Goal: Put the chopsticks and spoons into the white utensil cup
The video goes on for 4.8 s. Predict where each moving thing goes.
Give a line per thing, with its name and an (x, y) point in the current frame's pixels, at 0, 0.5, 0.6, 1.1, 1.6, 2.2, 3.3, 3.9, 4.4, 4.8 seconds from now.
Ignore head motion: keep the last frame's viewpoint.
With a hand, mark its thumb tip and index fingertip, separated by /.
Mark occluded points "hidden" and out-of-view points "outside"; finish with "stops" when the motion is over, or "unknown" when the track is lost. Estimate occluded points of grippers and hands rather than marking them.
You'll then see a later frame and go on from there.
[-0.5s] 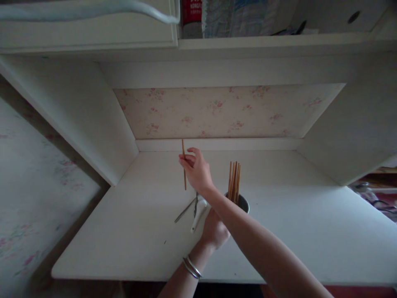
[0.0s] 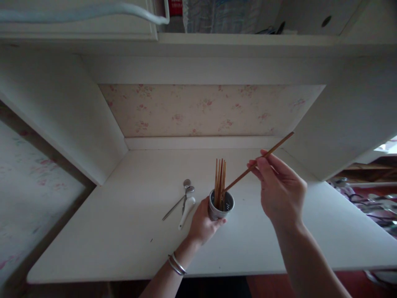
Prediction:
wooden chopstick: (259, 161) (230, 178) (229, 178) (231, 181) stops
small metal spoon: (177, 204) (177, 204) (177, 204) (177, 204) (177, 204) (184, 194) (202, 177) (214, 186) stops
right hand: (258, 160)/(260, 152) (229, 180)/(226, 178) (228, 182)/(224, 179) (230, 196)/(229, 185) (216, 213)/(223, 194) (216, 214)/(222, 194) stops

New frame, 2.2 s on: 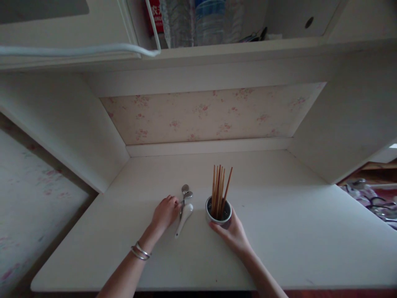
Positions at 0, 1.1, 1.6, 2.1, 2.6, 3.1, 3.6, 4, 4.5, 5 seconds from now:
small metal spoon: (182, 200) (194, 185) (210, 193) stops
large metal spoon: (184, 198) (184, 198) (184, 198) (184, 198) (184, 198) (184, 198) (184, 198) (180, 195) (163, 187) (217, 202)
left hand: (180, 204)/(179, 208) (196, 181)/(194, 184) (210, 197)/(211, 199) (203, 210)/(207, 203) (222, 226)/(215, 204) (219, 223)/(215, 206) (222, 229)/(213, 206) (222, 230)/(214, 206) (222, 230)/(216, 206) (222, 228)/(217, 208)
right hand: (212, 223)/(219, 201) (212, 223)/(220, 201) (213, 222)/(220, 201) (212, 222)/(220, 202) (214, 223)/(219, 202) (203, 240)/(201, 243) (177, 207)/(179, 209) (182, 197)/(183, 198) (166, 189)/(166, 191) (216, 207)/(216, 204)

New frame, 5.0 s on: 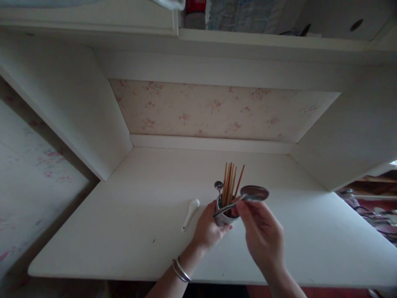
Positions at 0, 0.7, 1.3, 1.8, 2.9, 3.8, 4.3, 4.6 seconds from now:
white perforated utensil cup: (226, 214) (229, 214) (231, 214) (230, 211) (232, 214) (235, 218) (233, 217) (234, 212)
white ceramic spoon: (191, 213) (191, 213) (191, 213) (195, 210) (224, 193) (237, 210) stops
left hand: (231, 225)/(227, 205) (233, 227)/(225, 203) (233, 224)/(226, 202) (190, 217)/(188, 210) (225, 194)/(223, 197) (229, 208)/(231, 211) (222, 204)/(226, 201) (204, 222)/(204, 219)
right hand: (239, 204)/(237, 201) (240, 202)/(239, 204) (223, 221)/(229, 202) (221, 218)/(228, 205) (221, 219)/(228, 202) (222, 220)/(228, 205) (222, 220)/(228, 204) (225, 217)/(231, 205)

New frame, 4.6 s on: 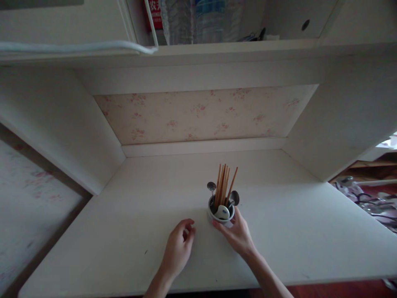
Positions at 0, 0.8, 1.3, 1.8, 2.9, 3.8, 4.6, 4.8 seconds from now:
white perforated utensil cup: (221, 214) hidden hidden (258, 177) stops
wooden chopstick: (232, 185) hidden hidden (276, 155) stops
small metal spoon: (212, 190) hidden hidden (258, 156) stops
large metal spoon: (233, 200) hidden hidden (274, 167) stops
white ceramic spoon: (222, 213) hidden hidden (263, 171) stops
bunch of wooden chopsticks: (222, 185) hidden hidden (267, 154) stops
left hand: (194, 227)/(195, 224) (194, 238)/(199, 237) (194, 239)/(199, 240) stops

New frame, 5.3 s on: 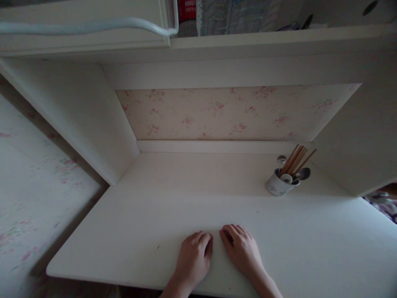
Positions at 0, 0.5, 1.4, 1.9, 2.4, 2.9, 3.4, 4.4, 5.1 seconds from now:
right hand: (223, 231)/(223, 236) (223, 231)/(223, 236) (224, 231)/(223, 236) (223, 231)/(223, 235) (223, 231)/(223, 235) (223, 231)/(223, 235) (223, 231)/(222, 235) (223, 231)/(223, 235) (252, 209)/(255, 209)

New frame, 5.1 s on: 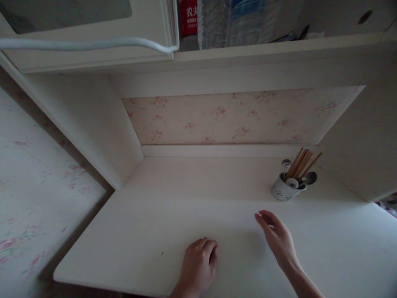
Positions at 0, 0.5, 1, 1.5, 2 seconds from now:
white perforated utensil cup: (286, 189) (282, 189) (279, 190) (223, 264) (216, 278)
wooden chopstick: (310, 166) (302, 165) (295, 164) (199, 210) hidden
small metal spoon: (287, 166) (279, 166) (273, 167) (189, 226) (177, 225)
large metal spoon: (308, 179) (301, 178) (296, 178) (213, 219) (188, 221)
white ceramic spoon: (292, 183) (287, 183) (283, 184) (210, 238) (196, 235)
bunch of wooden chopsticks: (298, 164) (291, 164) (284, 164) (192, 215) (182, 223)
left hand: (212, 249)/(218, 251) (212, 249)/(217, 251) (215, 248)/(217, 247) (201, 231)/(210, 213) (198, 220)/(196, 221)

